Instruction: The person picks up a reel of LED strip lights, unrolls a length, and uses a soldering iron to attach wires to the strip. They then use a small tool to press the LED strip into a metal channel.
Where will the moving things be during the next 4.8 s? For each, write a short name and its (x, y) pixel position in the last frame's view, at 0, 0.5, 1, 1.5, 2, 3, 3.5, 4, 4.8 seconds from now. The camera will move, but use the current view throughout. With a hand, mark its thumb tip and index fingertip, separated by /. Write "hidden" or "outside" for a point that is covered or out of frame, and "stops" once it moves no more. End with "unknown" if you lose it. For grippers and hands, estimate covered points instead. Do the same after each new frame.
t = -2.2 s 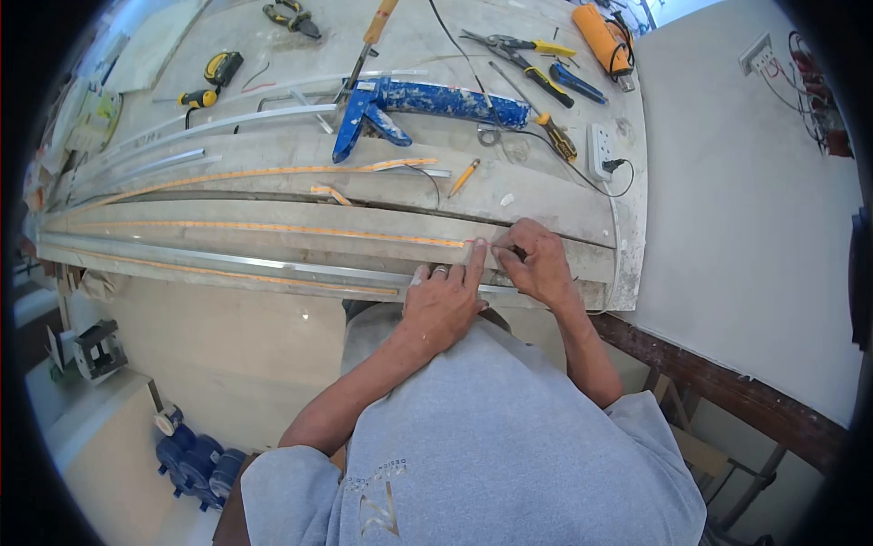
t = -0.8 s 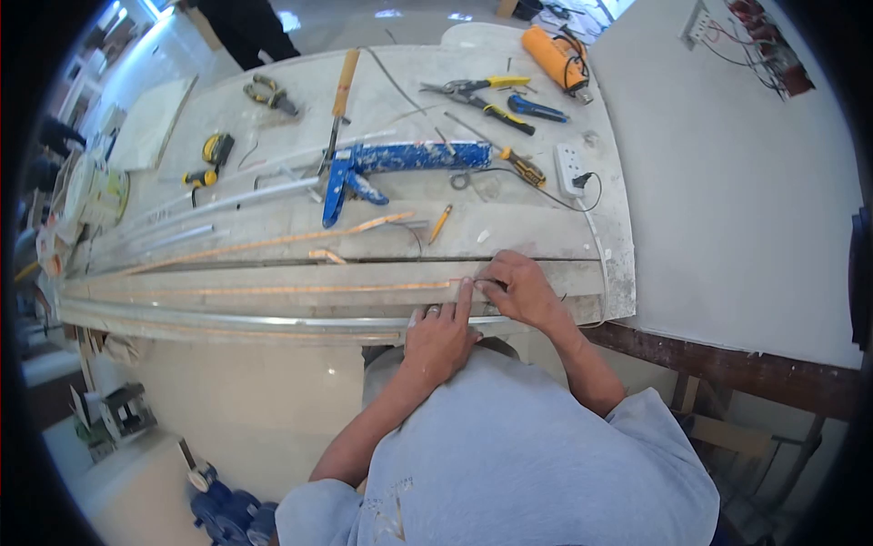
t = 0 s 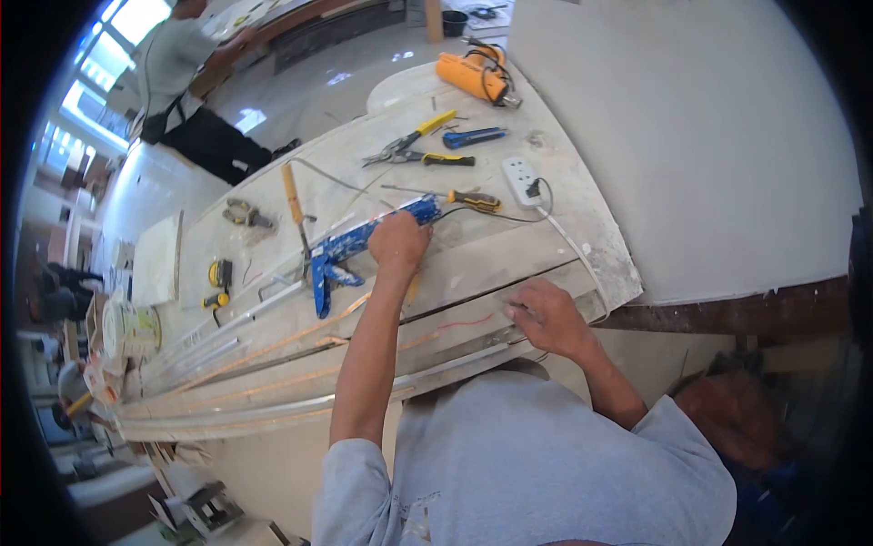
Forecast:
small coil of solder wire: (418, 256) (415, 281) (411, 311) (375, 338) (337, 374) (231, 407) hidden hidden hidden
screwdriver with worn yellow and brown handle: (465, 198) (465, 198) (465, 198) (465, 198) (460, 186) (258, 250) stops
left hand: (423, 229)/(411, 229) (414, 238)/(402, 236) (406, 303)/(399, 303) (370, 341)/(365, 326) (326, 371)/(326, 360) (214, 396)/(223, 397) (201, 314)/(198, 308) (199, 311)/(194, 305) (197, 315)/(198, 313)
right hand: (512, 307)/(510, 298) (547, 293)/(543, 283) (450, 302)/(440, 269) (387, 310)/(377, 302) (457, 195)/(459, 181) (235, 235)/(243, 219) (315, 214)/(324, 194) (319, 231)/(330, 223) (280, 195)/(304, 190)

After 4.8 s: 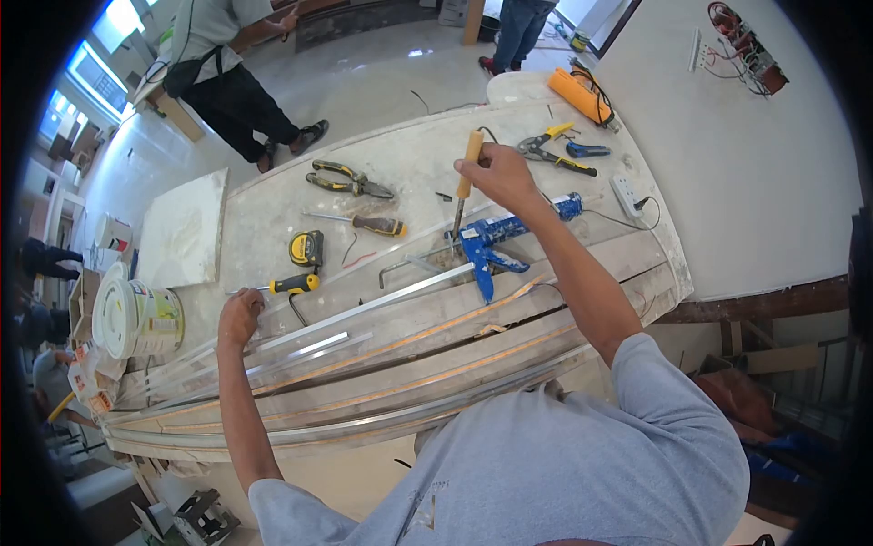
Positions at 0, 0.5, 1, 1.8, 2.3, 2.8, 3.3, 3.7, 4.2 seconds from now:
wooden-handled soldering iron: (462, 192) (620, 201) (697, 233) (655, 245) (652, 229) (670, 230) (654, 271) (656, 293) (641, 305)
small coil of solder wire: hidden hidden (504, 410) hidden hidden (575, 340) (578, 346) (574, 315) (575, 308)
left hand: (257, 302)/(259, 300) (289, 354)/(293, 345) (511, 407)/(514, 393) (588, 352)/(581, 340) (570, 348)/(565, 344) (581, 330)/(578, 331) (580, 335)/(576, 332) (566, 318)/(572, 310) (568, 310)/(573, 304)
right hand: (458, 163)/(475, 165) (652, 191)/(643, 189) (721, 239)/(711, 231) (677, 237)/(670, 229) (675, 222)/(663, 213) (699, 228)/(688, 216) (684, 266)/(671, 258) (680, 292)/(667, 280) (665, 304)/(652, 295)

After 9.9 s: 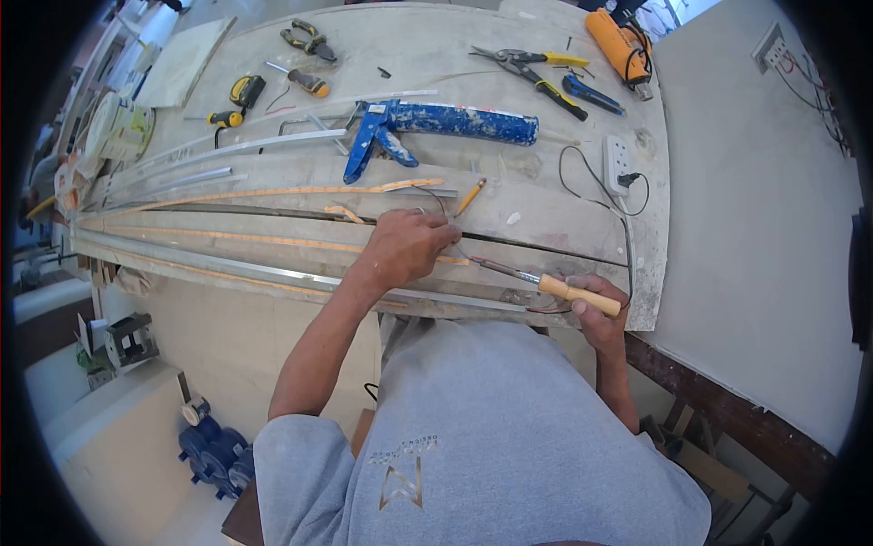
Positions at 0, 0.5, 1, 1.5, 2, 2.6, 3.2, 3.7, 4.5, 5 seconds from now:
right hand: (575, 299)/(568, 279) (586, 299)/(576, 277) (576, 299)/(570, 277) (577, 297)/(569, 276) (581, 290)/(570, 273) (586, 286)/(573, 268) (585, 282)/(571, 266) (588, 275)/(576, 263) stops

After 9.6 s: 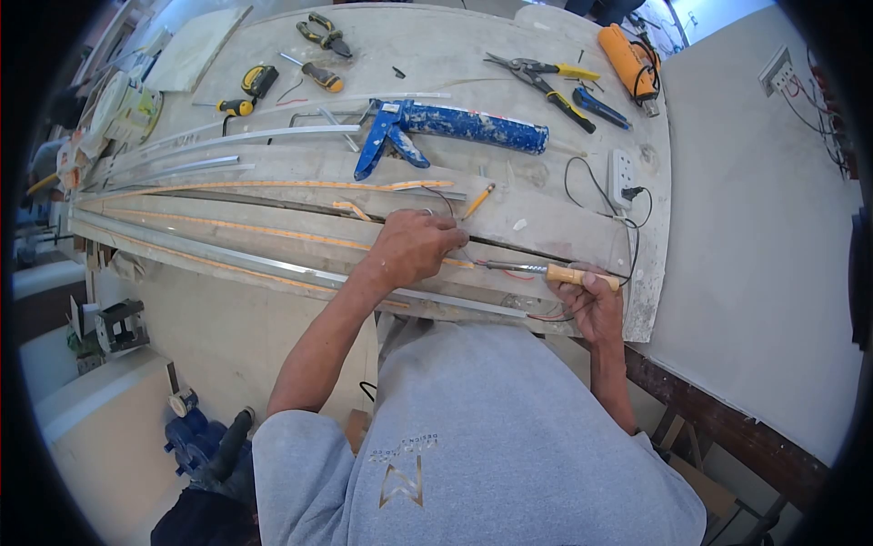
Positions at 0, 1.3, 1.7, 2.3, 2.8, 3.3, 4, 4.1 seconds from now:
wooden-handled soldering iron: (550, 273) (548, 271) (556, 271) (573, 270) (586, 269) (593, 243) (559, 220) (560, 211)
small coil of solder wire: (462, 248) (463, 248) (459, 244) (426, 316) (432, 303) (432, 314) hidden hidden
left hand: (445, 242)/(457, 240) (448, 244)/(457, 239) (448, 242)/(455, 239) (438, 308)/(437, 304) (445, 291)/(443, 291) (446, 310)/(443, 310) (395, 340)/(388, 336) (386, 348)/(384, 340)
right hand: (588, 271)/(576, 264) (589, 268)/(576, 267) (598, 271)/(583, 267) (612, 276)/(598, 267) (623, 284)/(610, 267) (617, 270)/(613, 251) (574, 250)/(585, 226) (590, 231)/(588, 206)

